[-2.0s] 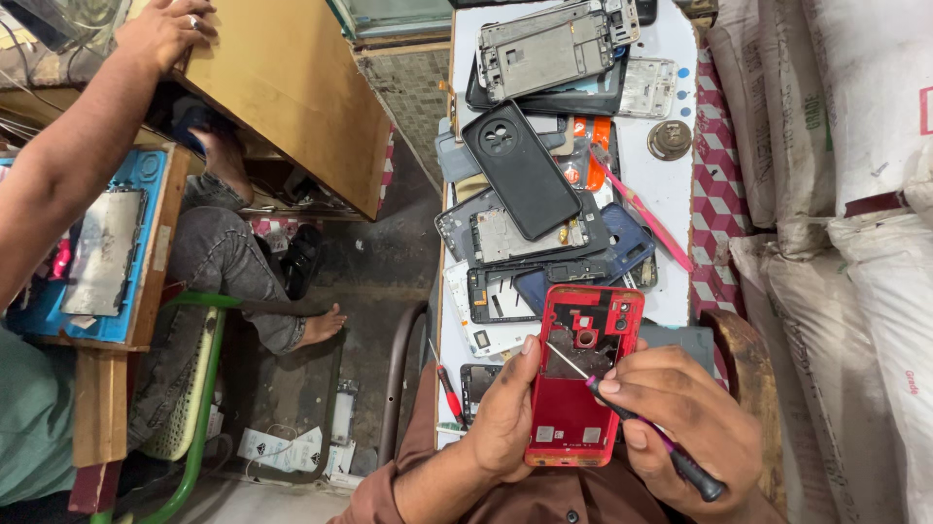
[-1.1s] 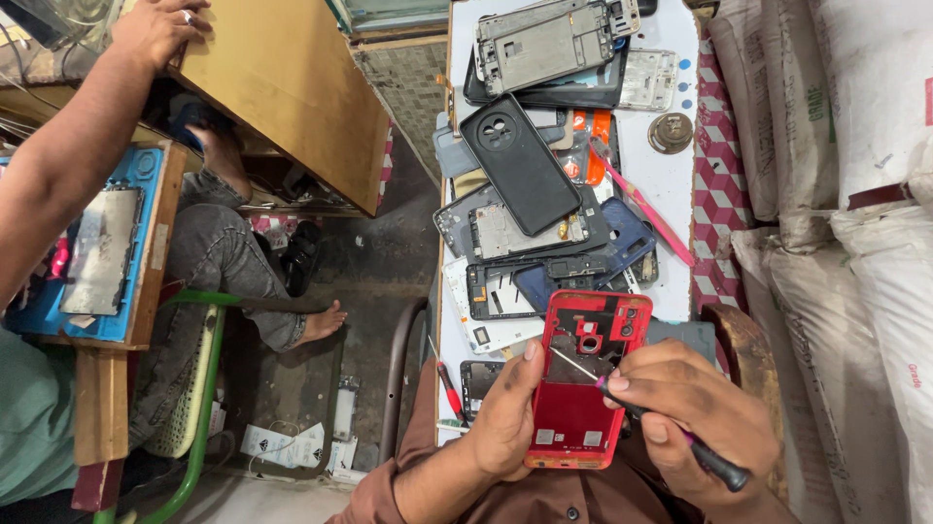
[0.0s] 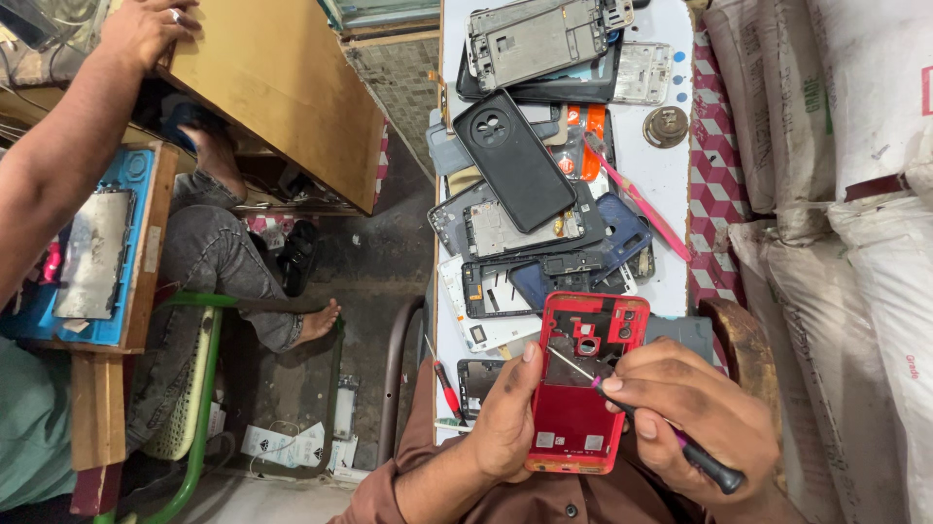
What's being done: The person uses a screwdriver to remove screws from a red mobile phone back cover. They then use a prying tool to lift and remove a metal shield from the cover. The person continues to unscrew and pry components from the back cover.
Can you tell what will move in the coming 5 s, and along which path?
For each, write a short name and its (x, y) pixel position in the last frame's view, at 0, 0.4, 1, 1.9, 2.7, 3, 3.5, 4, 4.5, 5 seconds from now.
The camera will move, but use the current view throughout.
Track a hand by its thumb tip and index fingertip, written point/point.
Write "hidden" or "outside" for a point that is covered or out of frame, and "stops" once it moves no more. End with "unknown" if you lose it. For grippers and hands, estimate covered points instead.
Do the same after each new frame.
red phone back cover: (585, 383) (582, 378) (585, 378) (581, 375) (564, 348) (582, 353) (571, 363) stops
pink and black screwdriver: (650, 422) (644, 411) (654, 410) (644, 419) (649, 367) (625, 376) (871, 355) (738, 383) (613, 421) (617, 423)
left hand: (527, 342)/(598, 353) (527, 339)/(591, 343) (529, 339)/(597, 346) (523, 334)/(589, 343) (507, 318)/(588, 323) (528, 332)/(593, 331) (519, 314)/(605, 313) (517, 318)/(603, 317) (498, 319)/(597, 317) (499, 327)/(597, 321)
right hand: (638, 405)/(627, 378) (632, 398)/(622, 376) (649, 398)/(629, 369) (628, 402)/(614, 384) (585, 386)/(596, 365) (554, 382)/(567, 373) (829, 299)/(848, 294) (711, 383)/(701, 319) (592, 427)/(576, 381) (595, 410)/(578, 383)

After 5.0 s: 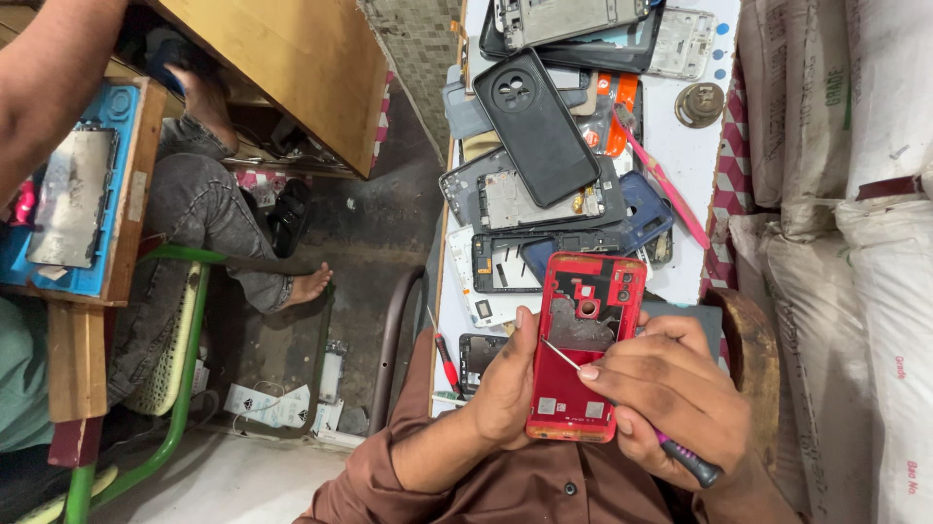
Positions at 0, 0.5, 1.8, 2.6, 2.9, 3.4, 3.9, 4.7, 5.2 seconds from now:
red phone back cover: (586, 348) (584, 346) (578, 344) (587, 349) (582, 336) (621, 333) (611, 309) (633, 337) (636, 307)
pink and black screwdriver: (636, 415) (633, 412) (639, 408) (634, 417) (627, 372) (666, 359) (641, 361) (655, 337) (649, 330)
left hand: (513, 307)/(612, 308) (516, 307)/(611, 314) (503, 305)/(608, 308) (537, 307)/(598, 320) (540, 291)/(587, 289) (590, 359)/(628, 306) (570, 319)/(610, 286) (581, 376)/(635, 298) (585, 348)/(615, 285)
right hand: (613, 400)/(597, 371) (617, 385)/(596, 369) (612, 398)/(599, 369) (604, 385)/(607, 373) (612, 361)/(617, 349) (641, 339)/(652, 331) (614, 357)/(625, 326) (637, 328)/(648, 299) (607, 341)/(615, 310)

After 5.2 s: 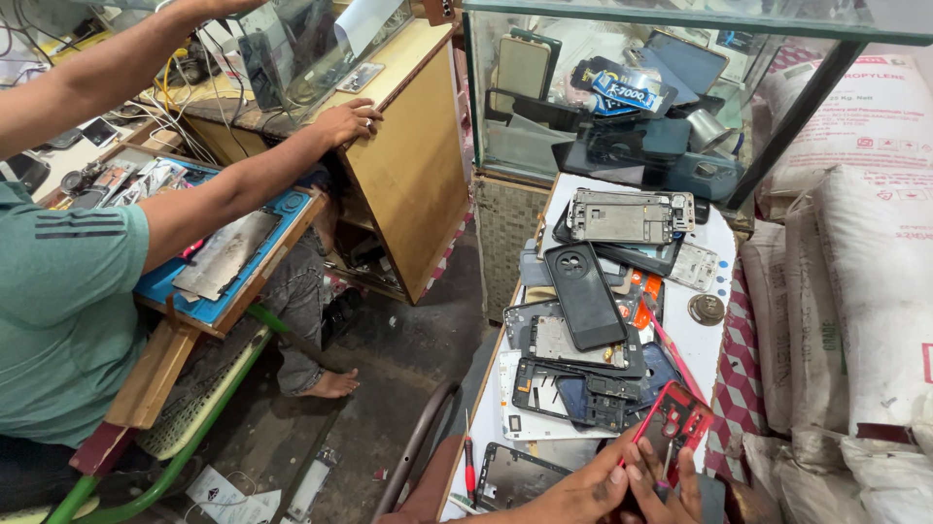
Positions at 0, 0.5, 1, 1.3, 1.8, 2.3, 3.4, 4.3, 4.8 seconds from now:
red phone back cover: (659, 448) (638, 444) (636, 441) (632, 435) (626, 430) (565, 390) (497, 357) (526, 371) (572, 407)
pink and black screwdriver: (665, 492) (802, 495) (751, 495) (751, 478) (731, 468) (749, 472) (733, 471) (750, 471) (744, 480)
left hand: (614, 470)/(640, 430) (593, 445)/(637, 411) (594, 440)/(629, 412) (596, 432)/(626, 412) (592, 429)/(619, 407) (525, 396)/(547, 381) (473, 370)/(492, 362) (501, 385)/(515, 375) (545, 412)/(559, 404)
right hand: (623, 496)/(635, 462) (767, 464)/(786, 453) (739, 466)/(752, 458) (735, 461)/(743, 454) (710, 456)/(724, 439) (734, 461)/(732, 439) (707, 456)/(720, 434) (730, 451)/(738, 446) (703, 454)/(730, 453)

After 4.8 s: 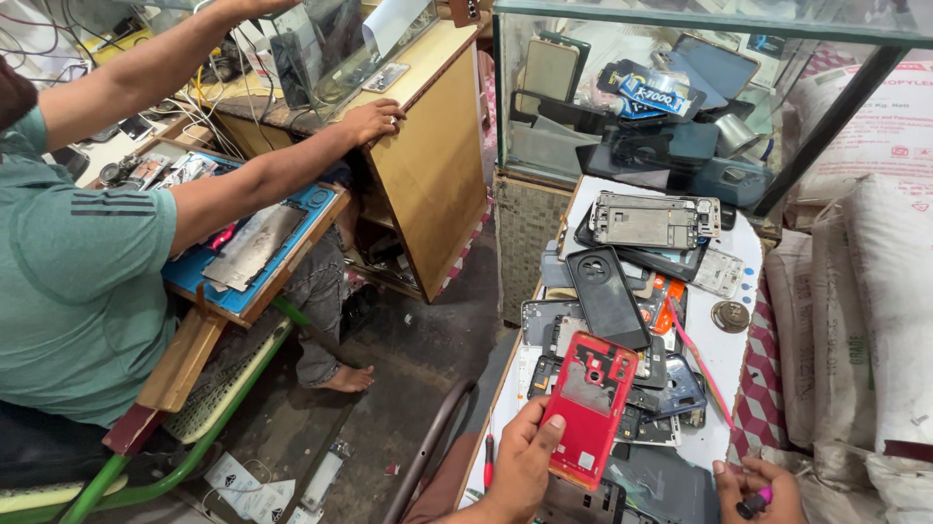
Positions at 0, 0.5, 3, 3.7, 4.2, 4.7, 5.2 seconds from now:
red phone back cover: (586, 410) (592, 412) (591, 415) (653, 436) (636, 455) (624, 464) (619, 471)
pink and black screwdriver: (762, 495) (752, 491) hidden outside outside outside outside
left hand: (558, 415)/(573, 407) (563, 418)/(578, 411) (565, 423)/(576, 416) (616, 464)/(630, 433) (633, 455)/(652, 434) (622, 452)/(634, 445) (617, 458)/(627, 454)
right hand: (719, 467)/(748, 466) (714, 464)/(737, 458) (759, 435)/(755, 444) outside/(792, 504) (678, 504)/(684, 484) (677, 502)/(682, 481) (667, 514)/(671, 496)

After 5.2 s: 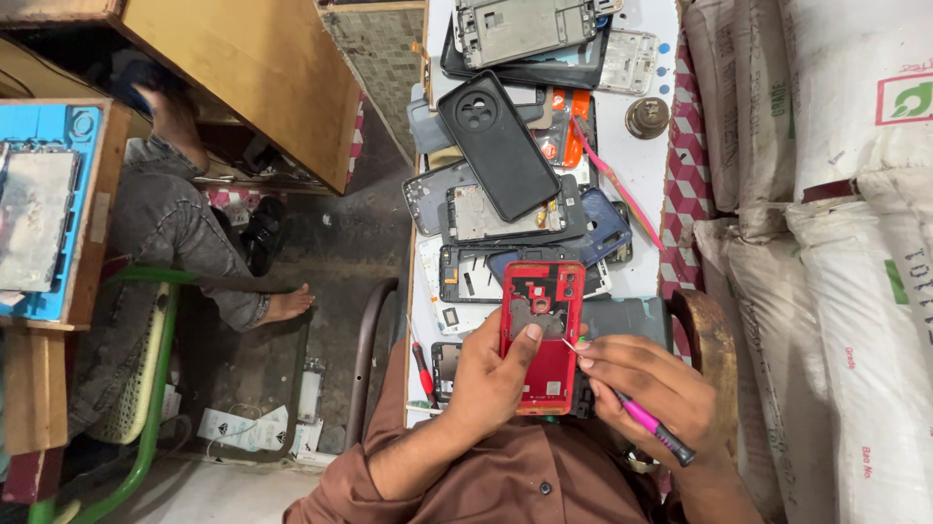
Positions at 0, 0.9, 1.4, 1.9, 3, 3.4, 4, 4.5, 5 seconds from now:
red phone back cover: (541, 338) (545, 343) (555, 354) (556, 357) (553, 349) (552, 347) (553, 346) (548, 354) (561, 350)
pink and black screwdriver: (630, 405) (639, 403) (656, 395) (657, 400) (649, 402) (647, 402) (652, 399) (651, 408) (664, 390)
left hand: (535, 327)/(547, 315) (540, 329)/(554, 323) (551, 341)/(566, 331) (552, 343)/(568, 331) (547, 333)/(563, 325) (545, 333)/(561, 325) (547, 334)/(562, 324) (544, 337)/(558, 327) (553, 338)/(568, 328)
right hand: (592, 373)/(592, 358) (599, 376)/(595, 361) (617, 364)/(613, 352) (619, 367)/(614, 354) (609, 379)/(606, 364) (602, 382)/(601, 368) (610, 375)/(606, 360) (611, 382)/(608, 365) (624, 363)/(621, 350)

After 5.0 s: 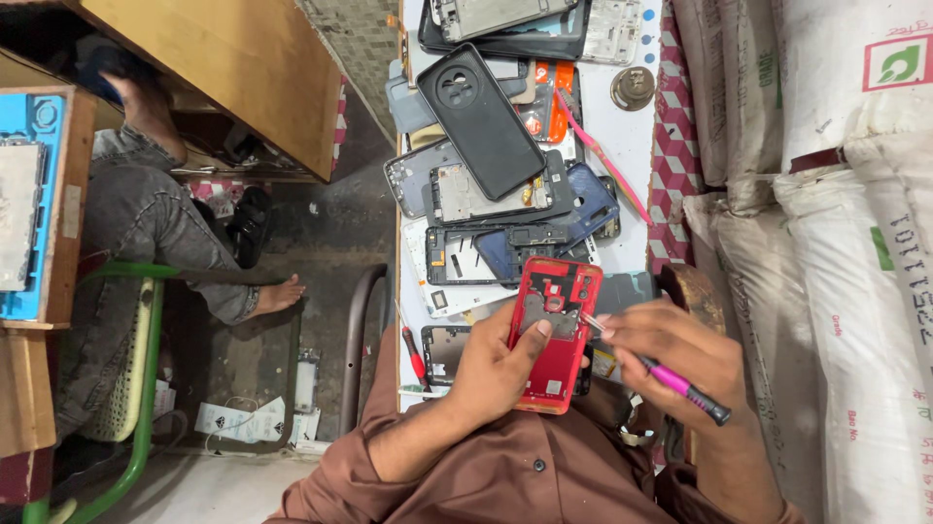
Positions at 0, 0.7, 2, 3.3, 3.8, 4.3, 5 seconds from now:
pink and black screwdriver: (657, 371) (651, 375) (626, 395) (632, 390) (635, 387) (634, 382) (625, 386)
right hand: (617, 346)/(613, 333) (610, 349)/(604, 334) (592, 360)/(588, 349) (595, 356)/(592, 342) (594, 356)/(591, 341) (595, 354)/(592, 342) (586, 360)/(579, 346)

